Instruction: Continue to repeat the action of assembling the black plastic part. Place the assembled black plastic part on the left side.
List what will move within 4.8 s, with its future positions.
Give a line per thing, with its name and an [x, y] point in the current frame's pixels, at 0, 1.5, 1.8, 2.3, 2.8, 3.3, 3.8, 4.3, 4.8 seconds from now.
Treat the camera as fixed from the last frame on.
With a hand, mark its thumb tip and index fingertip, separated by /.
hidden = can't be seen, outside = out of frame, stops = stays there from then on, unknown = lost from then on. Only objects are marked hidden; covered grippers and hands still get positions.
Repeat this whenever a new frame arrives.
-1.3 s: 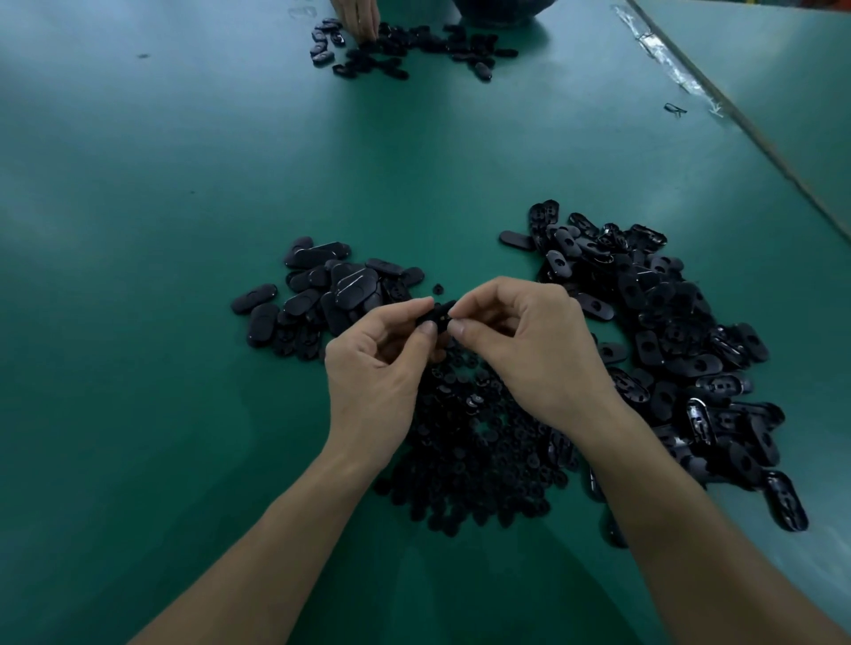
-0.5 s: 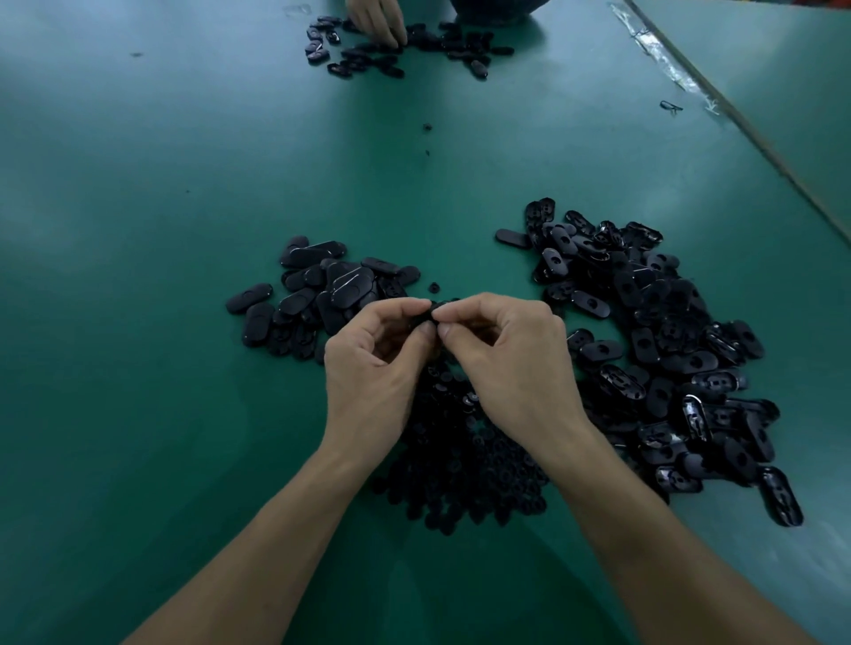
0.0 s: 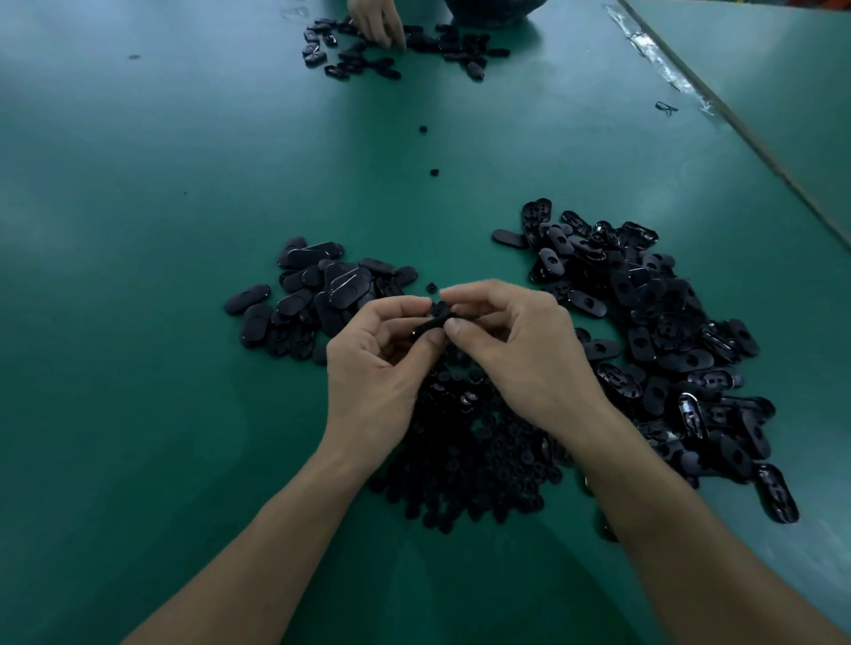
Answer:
black oval plastic shell: [436, 324] [437, 322] [385, 284] [351, 286] stops
black oval plastic shell: hidden hidden hidden hidden hidden [534, 275] [443, 322] [440, 317] [425, 308]
left hand: [443, 331]/[430, 305] [438, 328]/[435, 310] [394, 310]/[377, 274] [389, 311]/[319, 272] [410, 318]/[413, 306] [418, 323]/[424, 316] [437, 322]/[436, 306] [424, 320]/[425, 311] [407, 312]/[410, 303]
right hand: [449, 323]/[437, 297] [454, 315]/[445, 305] [531, 289]/[541, 242] [551, 282]/[538, 272] [536, 285]/[537, 283] [541, 284]/[533, 270] [452, 332]/[431, 319] [457, 305]/[443, 302] [453, 332]/[454, 331]

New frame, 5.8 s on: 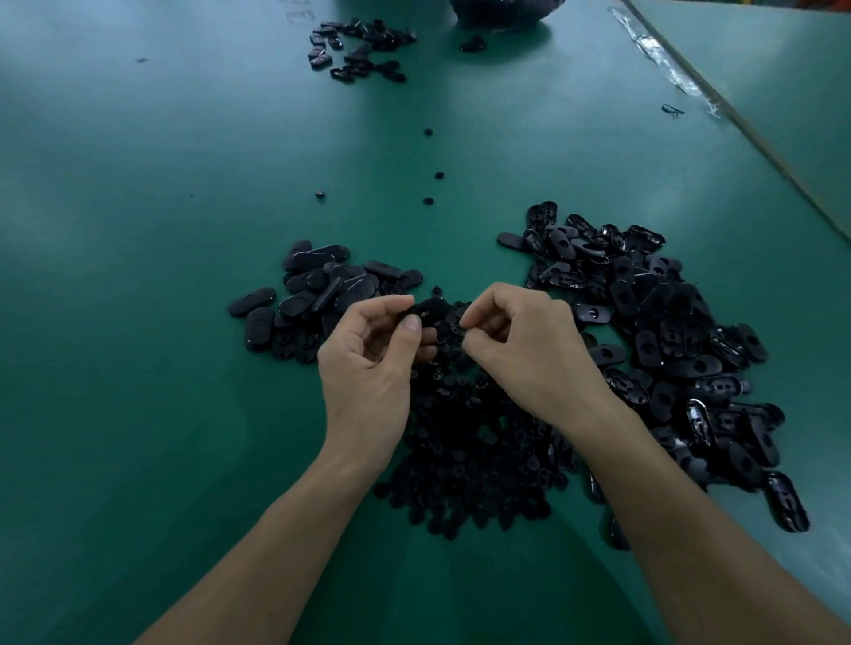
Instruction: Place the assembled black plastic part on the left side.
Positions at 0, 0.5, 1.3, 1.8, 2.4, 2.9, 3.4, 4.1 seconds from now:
left hand: [410, 316]/[413, 303] [393, 311]/[395, 299] [400, 315]/[404, 300] [411, 316]/[414, 302] [431, 327]/[431, 310] [440, 334]/[436, 312] stops
right hand: [468, 331]/[464, 332] [436, 335]/[432, 329] [468, 321]/[457, 330] [467, 315]/[453, 309] [450, 322]/[437, 316] [451, 316]/[462, 315] [443, 317]/[429, 317] [453, 326]/[443, 311]

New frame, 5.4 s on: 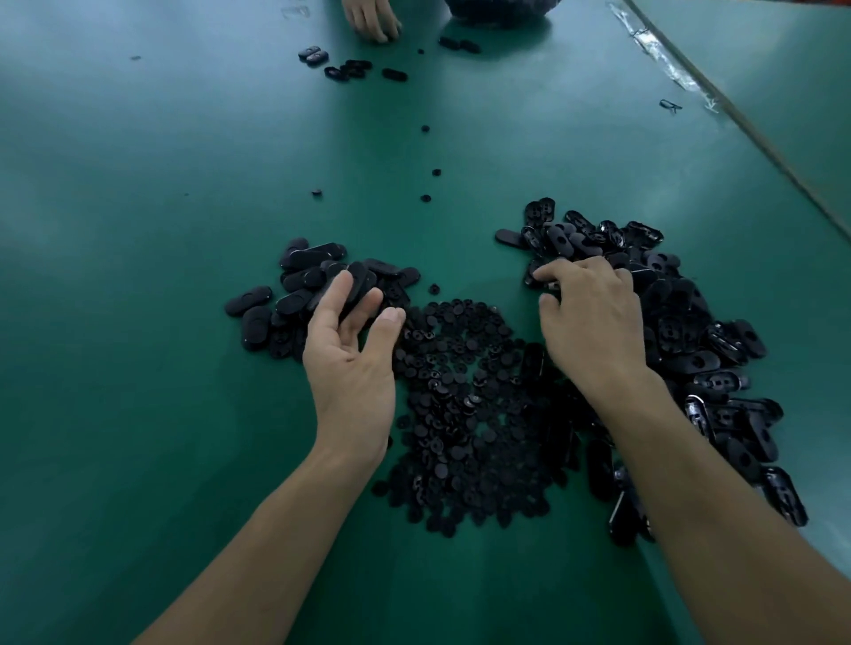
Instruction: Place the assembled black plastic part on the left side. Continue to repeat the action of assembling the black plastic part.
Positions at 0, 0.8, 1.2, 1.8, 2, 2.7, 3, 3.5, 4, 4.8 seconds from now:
black oval plastic shell: [356, 283] [318, 280] stops
black oval plastic shell: hidden [447, 309] [435, 311] [432, 317] [429, 318] [420, 319] [422, 318] [423, 310] [426, 314] [419, 320]
small round black button: hidden hidden hidden hidden hidden hidden [451, 316] [453, 285] [441, 317] hidden
left hand: [388, 312]/[349, 273] [421, 316]/[405, 281] [428, 319]/[427, 297] [437, 319]/[431, 289] [434, 315]/[423, 314] [427, 313]/[409, 307] [418, 310]/[396, 303] [411, 312]/[408, 296] [418, 321]/[419, 302] [430, 321]/[426, 304]
right hand: [550, 292]/[540, 269] [459, 301]/[458, 283] [447, 306]/[450, 291] [465, 300]/[444, 286] [455, 333]/[454, 320] [457, 318]/[461, 328] [453, 315]/[460, 313] [457, 287]/[448, 275] [446, 318]/[439, 312] [446, 316]/[421, 305]

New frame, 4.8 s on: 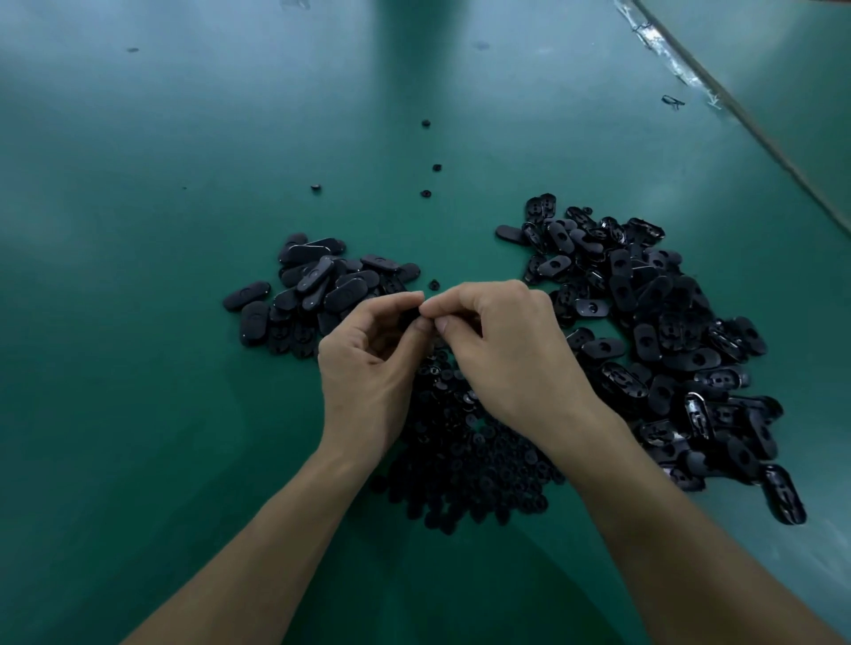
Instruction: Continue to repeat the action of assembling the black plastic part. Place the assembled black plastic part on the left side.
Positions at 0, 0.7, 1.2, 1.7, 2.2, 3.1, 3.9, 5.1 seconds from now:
black oval plastic shell: [416, 315] [432, 321] [435, 321] [433, 324] [371, 284] [360, 281] stops
black oval plastic shell: hidden hidden hidden hidden hidden [540, 271] [441, 310] [427, 308]
left hand: [427, 317]/[423, 299] [441, 326]/[420, 294] [443, 329]/[422, 296] [441, 328]/[437, 306] [377, 308]/[355, 275] [402, 315]/[402, 308] [428, 316]/[427, 295] [414, 311]/[408, 303]
right hand: [443, 312]/[418, 301] [448, 320]/[440, 309] [451, 319]/[446, 316] [451, 323]/[440, 311] [539, 282]/[541, 239] [534, 275]/[525, 256] [450, 295]/[446, 303] [472, 300]/[464, 292]

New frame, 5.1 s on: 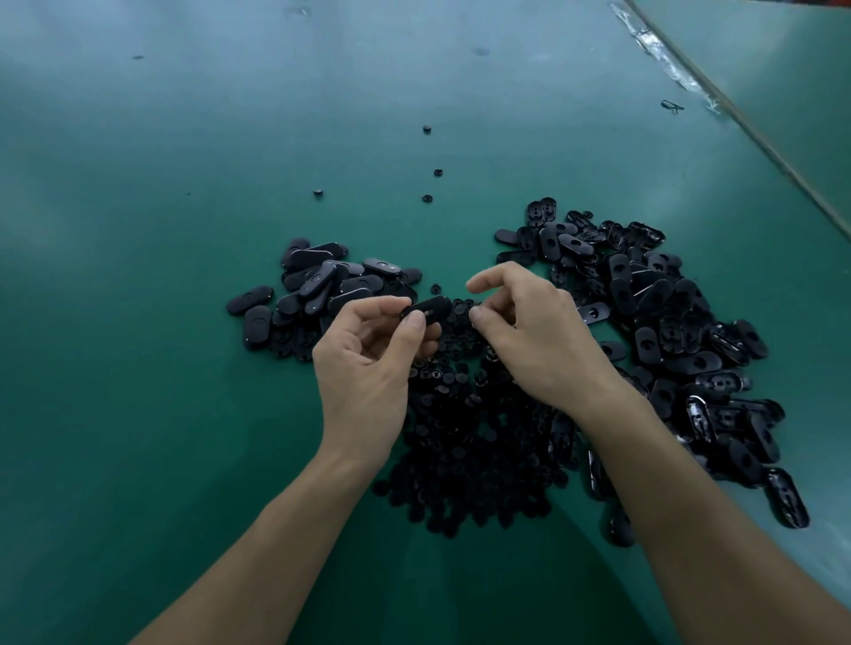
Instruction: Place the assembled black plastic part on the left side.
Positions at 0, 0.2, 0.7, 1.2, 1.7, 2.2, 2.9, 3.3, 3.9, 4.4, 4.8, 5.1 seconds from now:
black oval plastic shell: [428, 311] [427, 308] [423, 312] [424, 316] [414, 318] [431, 320] [435, 318] [437, 320] [427, 316] [349, 287] stops
small round black button: hidden [463, 300] [432, 313] [432, 317] hidden hidden hidden hidden hidden hidden hidden hidden
left hand: [416, 314]/[410, 306] [414, 312]/[412, 295] [420, 317]/[417, 305] [424, 324]/[422, 309] [423, 318]/[419, 307] [432, 324]/[426, 302] [439, 325]/[427, 302] [441, 329]/[426, 300] [421, 318]/[422, 305] [397, 313]/[344, 266] [404, 318]/[327, 251] [403, 322]/[394, 282]
right hand: [473, 303]/[465, 294] [468, 299]/[459, 292] [437, 316]/[433, 311] [440, 322]/[434, 318] [439, 321]/[424, 314] [446, 322]/[440, 302] [447, 322]/[451, 318] [449, 323]/[453, 317] [470, 290]/[464, 282] [545, 294]/[535, 283] [538, 290]/[560, 262] [548, 283]/[549, 276]

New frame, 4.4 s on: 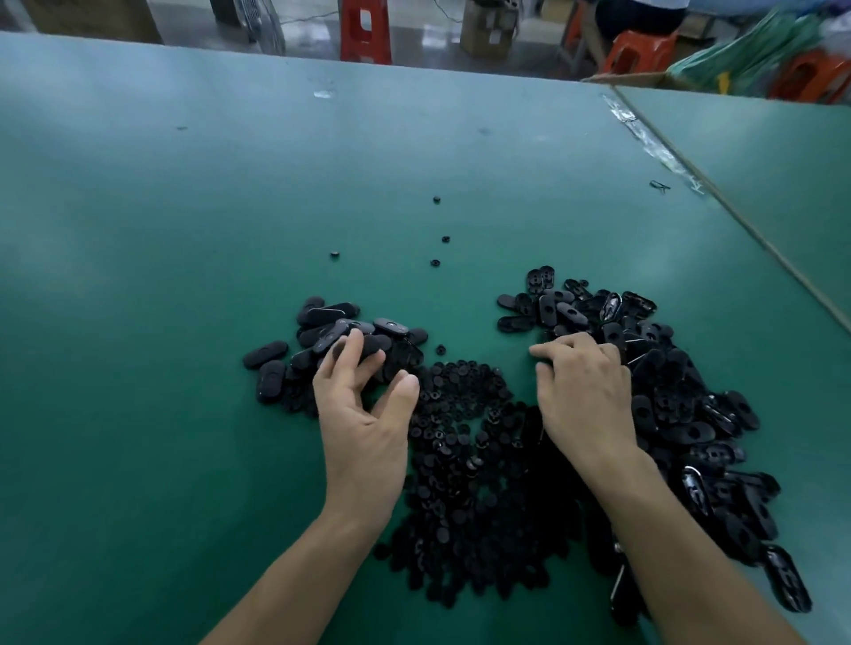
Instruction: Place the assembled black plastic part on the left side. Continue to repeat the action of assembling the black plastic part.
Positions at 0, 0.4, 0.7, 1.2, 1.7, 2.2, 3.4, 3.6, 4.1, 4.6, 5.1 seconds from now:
black oval plastic shell: hidden [549, 349] [548, 351] [473, 373] [442, 385] [433, 382] [435, 387] [433, 386] [432, 383] [437, 379] [441, 388]
small round black button: hidden hidden hidden hidden hidden hidden [461, 396] [461, 388] [463, 367] [448, 375] hidden
left hand: [405, 374]/[358, 328] [411, 379]/[344, 315] [411, 383]/[404, 347] [431, 382]/[426, 361] [438, 387]/[432, 373] [419, 378]/[424, 363] [440, 380]/[435, 369] [435, 380]/[421, 373] [426, 375]/[426, 366] [427, 376]/[434, 363] [434, 385]/[443, 372]
right hand: [544, 359]/[535, 347] [538, 355]/[558, 329] [548, 349]/[548, 341] [493, 356]/[473, 357] [447, 373]/[444, 377] [451, 382]/[441, 372] [467, 391]/[464, 388] [467, 385]/[461, 382] [465, 369]/[465, 364] [450, 380]/[450, 377] [451, 392]/[443, 389]

